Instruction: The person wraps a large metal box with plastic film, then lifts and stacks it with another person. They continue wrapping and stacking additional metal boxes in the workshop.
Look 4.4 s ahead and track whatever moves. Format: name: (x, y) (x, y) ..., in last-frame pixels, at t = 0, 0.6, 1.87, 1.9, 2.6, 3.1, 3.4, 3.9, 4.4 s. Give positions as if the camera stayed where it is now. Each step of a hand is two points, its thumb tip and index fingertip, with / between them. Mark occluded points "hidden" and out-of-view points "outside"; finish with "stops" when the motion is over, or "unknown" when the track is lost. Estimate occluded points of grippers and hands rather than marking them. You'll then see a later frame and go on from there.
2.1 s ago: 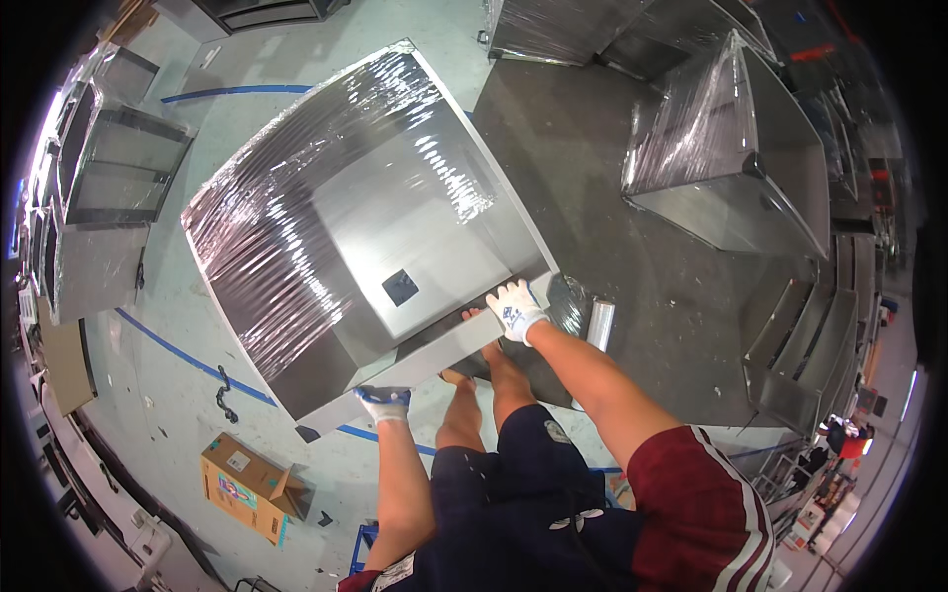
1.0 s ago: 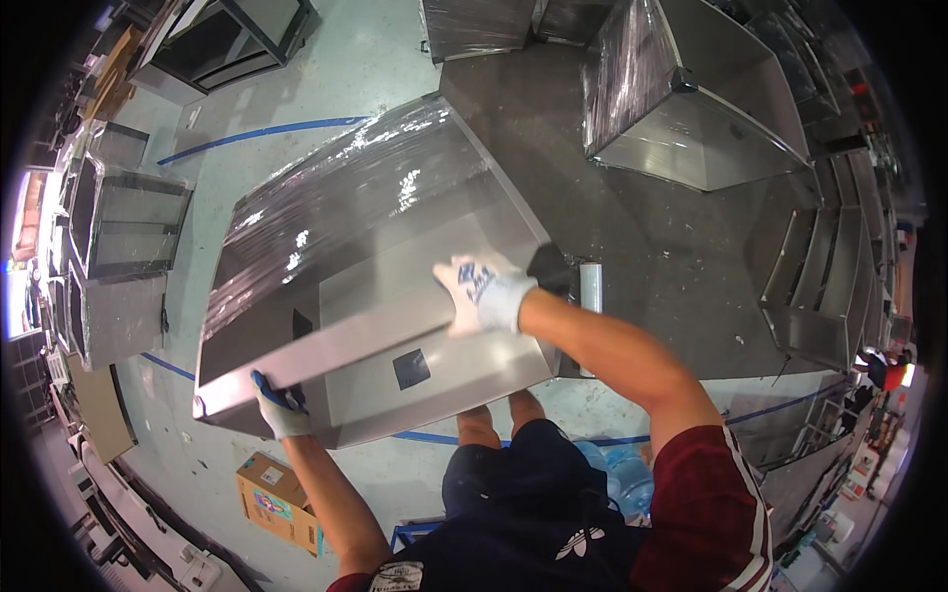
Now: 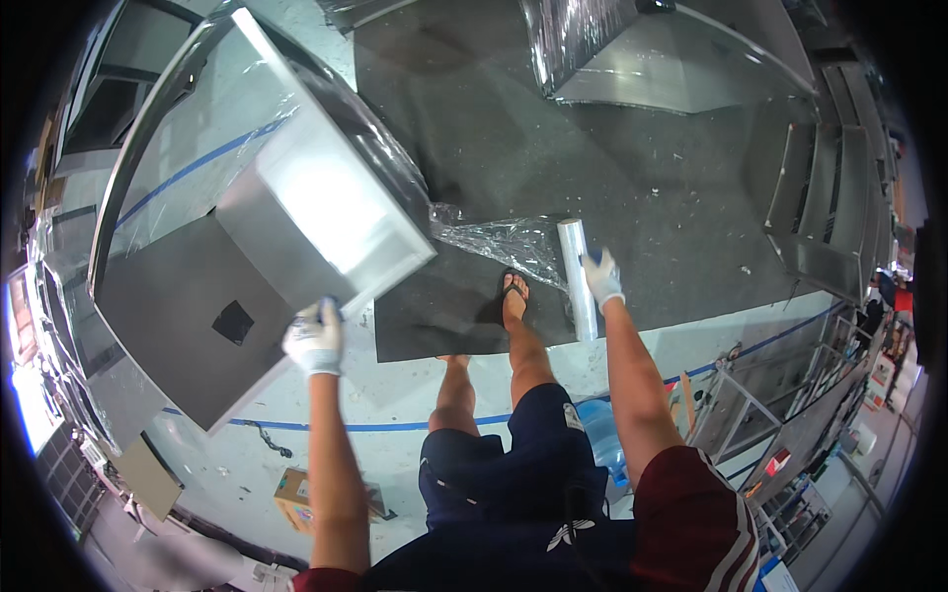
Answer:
large open metal box: (259, 229) (240, 186) (245, 204) stops
roll of clear plastic film: (578, 280) (575, 276) (779, 415) (781, 412) (781, 455) (876, 204) hidden hidden hidden
left hand: (324, 298)/(322, 306) (147, 310)/(140, 300) (566, 406)/(561, 394) (587, 418)/(584, 399) outside (906, 333)/(885, 252) unknown
right hand: (583, 253)/(598, 250) (565, 273)/(595, 257) (862, 377)/(861, 330) (867, 383)/(870, 338) (915, 348)/(900, 281) (875, 151)/(849, 123) (836, 69)/(812, 56) outside outside

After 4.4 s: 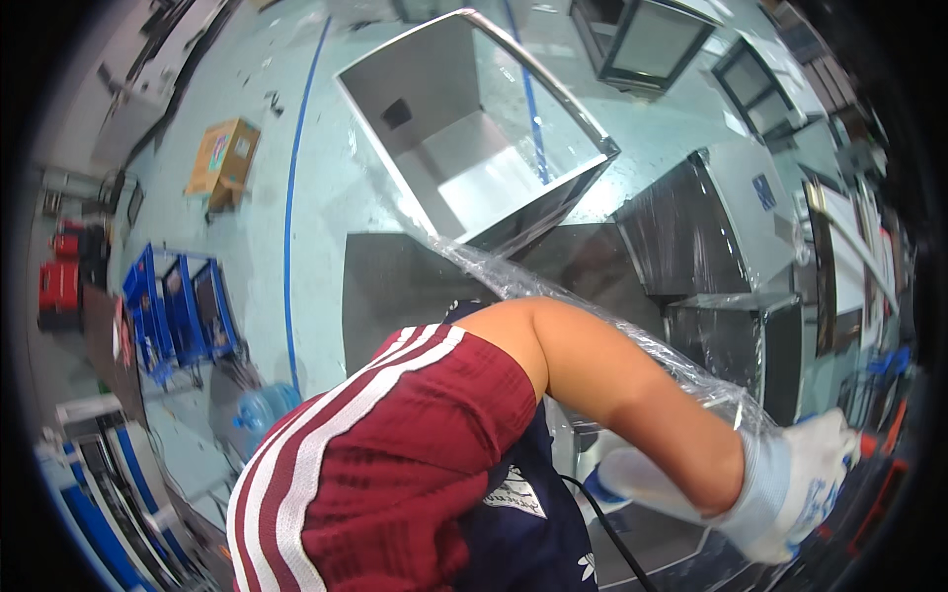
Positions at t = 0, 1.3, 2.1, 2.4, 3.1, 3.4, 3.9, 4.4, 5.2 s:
roll of clear plastic film: (652, 485) (733, 290) (800, 148) (751, 95) (669, 64) (622, 58) (566, 69) outside outside
left hand: (775, 542)/(779, 507) (730, 223)/(706, 214) (794, 26)/(787, 32) (763, 3)/(756, 1) outside outside (540, 15)/(516, 12) outside outside
right hand: (654, 437)/(640, 419) (776, 396)/(767, 382) (853, 287)/(833, 272) (793, 193)/(777, 189) (712, 109)/(703, 115) (660, 88)/(654, 96) (608, 93)/(610, 106) (654, 108)/(652, 114) (661, 47)/(648, 53)

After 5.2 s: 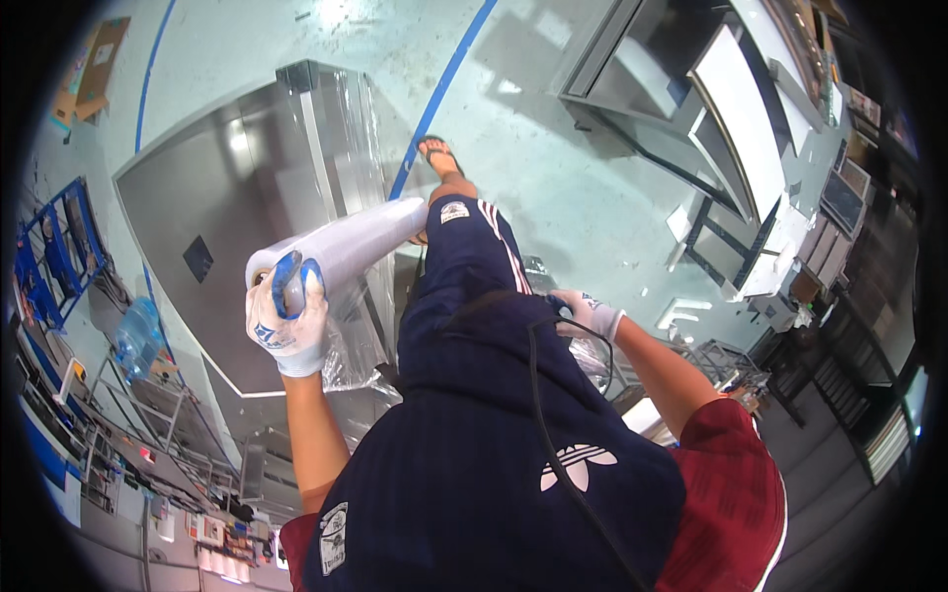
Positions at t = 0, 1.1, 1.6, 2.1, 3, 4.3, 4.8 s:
roll of clear plastic film: (344, 246) (370, 251) (371, 237) (361, 266) (357, 262) (482, 198) (520, 143)
left hand: (308, 266)/(290, 255) (299, 260)/(281, 254) (313, 266)/(296, 266) (335, 275)/(319, 272) (390, 216)/(316, 250) (505, 238)/(497, 355) (540, 263)/(503, 327)
right hand: (555, 329)/(542, 303) (565, 320)/(559, 312) (639, 226)/(624, 214) (628, 229)/(627, 235) (416, 199)/(367, 226) (378, 178)/(388, 160) (423, 80)/(444, 80)

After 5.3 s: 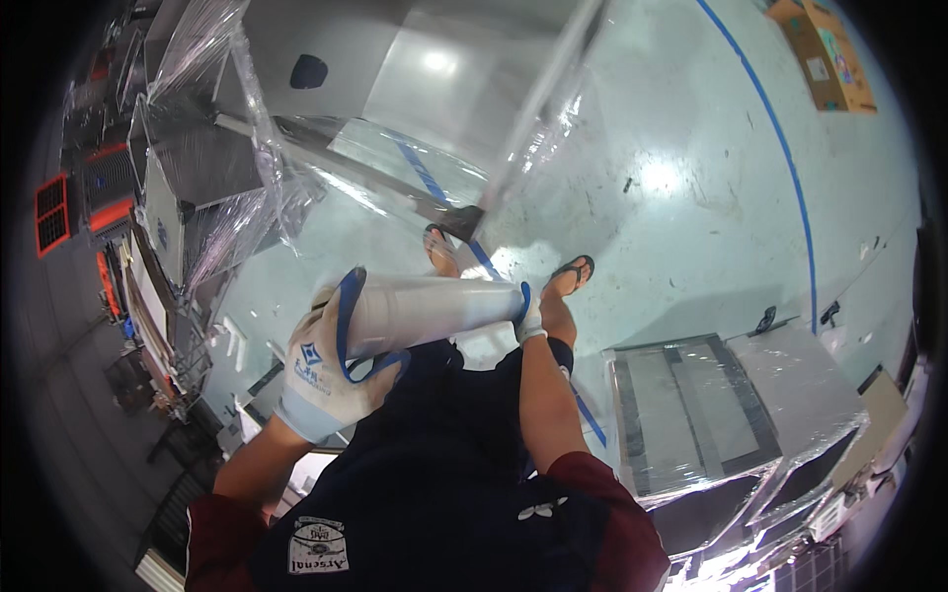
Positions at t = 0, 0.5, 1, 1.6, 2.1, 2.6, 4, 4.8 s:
roll of clear plastic film: (437, 308) (608, 225) (648, 67) outside outside outside (254, 60) (242, 114)
left hand: (387, 362)/(358, 270) (698, 163)/(685, 87) outside outside outside outside (187, 94)/(197, 105) (166, 161)/(178, 168)
right hand: (526, 282)/(510, 284) (645, 253)/(623, 259) (693, 134)/(687, 144) outside outside outside (284, 75)/(292, 67) (307, 135)/(301, 132)

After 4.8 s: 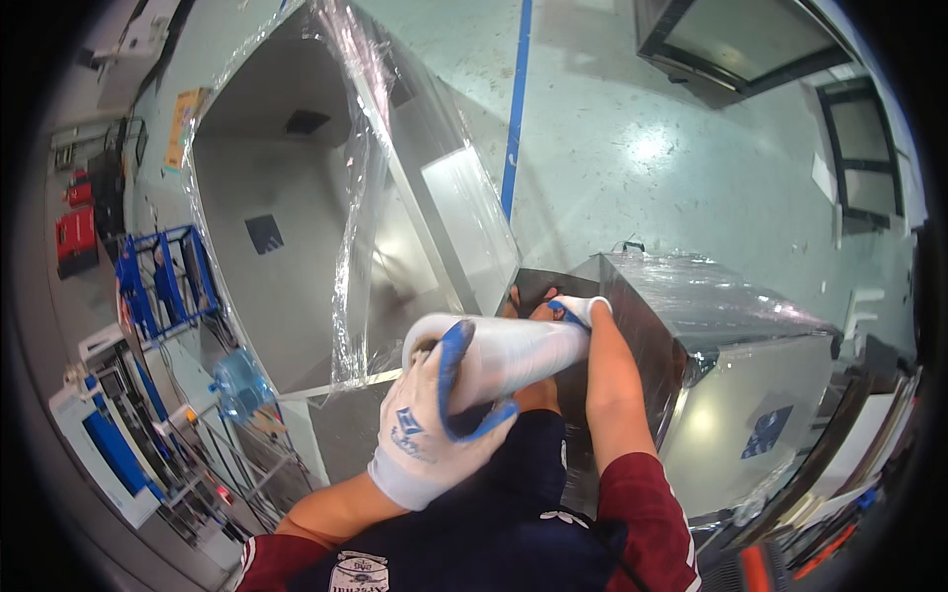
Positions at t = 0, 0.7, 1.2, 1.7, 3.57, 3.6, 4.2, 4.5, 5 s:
roll of clear plastic film: (501, 360) (514, 277) (524, 237) (540, 198) (473, 94) (471, 89) outside outside (266, 17)
left hand: (502, 410)/(462, 325) (378, 236)/(355, 234) (395, 191)/(342, 191) (389, 174)/(345, 169) (320, 25)/(272, 74) (319, 13)/(274, 65) outside outside/(196, 9) (168, 41)/(161, 69)
right hand: (549, 298)/(556, 314) (614, 222)/(607, 234) (608, 194)/(612, 223) (631, 177)/(634, 200) (514, 89)/(530, 86) (514, 90)/(528, 86) outside outside (316, 22)/(335, 14)

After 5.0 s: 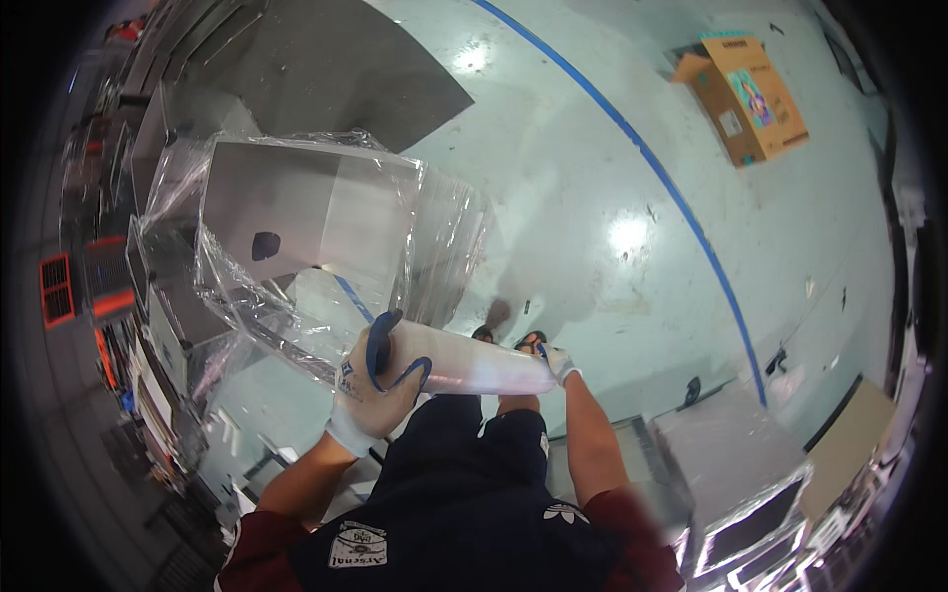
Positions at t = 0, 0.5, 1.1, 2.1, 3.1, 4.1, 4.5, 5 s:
roll of clear plastic film: (471, 366) (511, 253) (474, 164) (465, 88) outside outside outside outside
left hand: (423, 368)/(393, 315) (436, 180)/(399, 166) (384, 92)/(374, 108) (397, 39)/(391, 48) (410, 99)/(407, 118) (382, 77)/(389, 94) (282, 42)/(289, 53) (312, 60)/(320, 71)
right hand: (541, 341)/(540, 353) (574, 245)/(569, 256) (562, 183)/(558, 198) (557, 105)/(563, 114) outside unknown

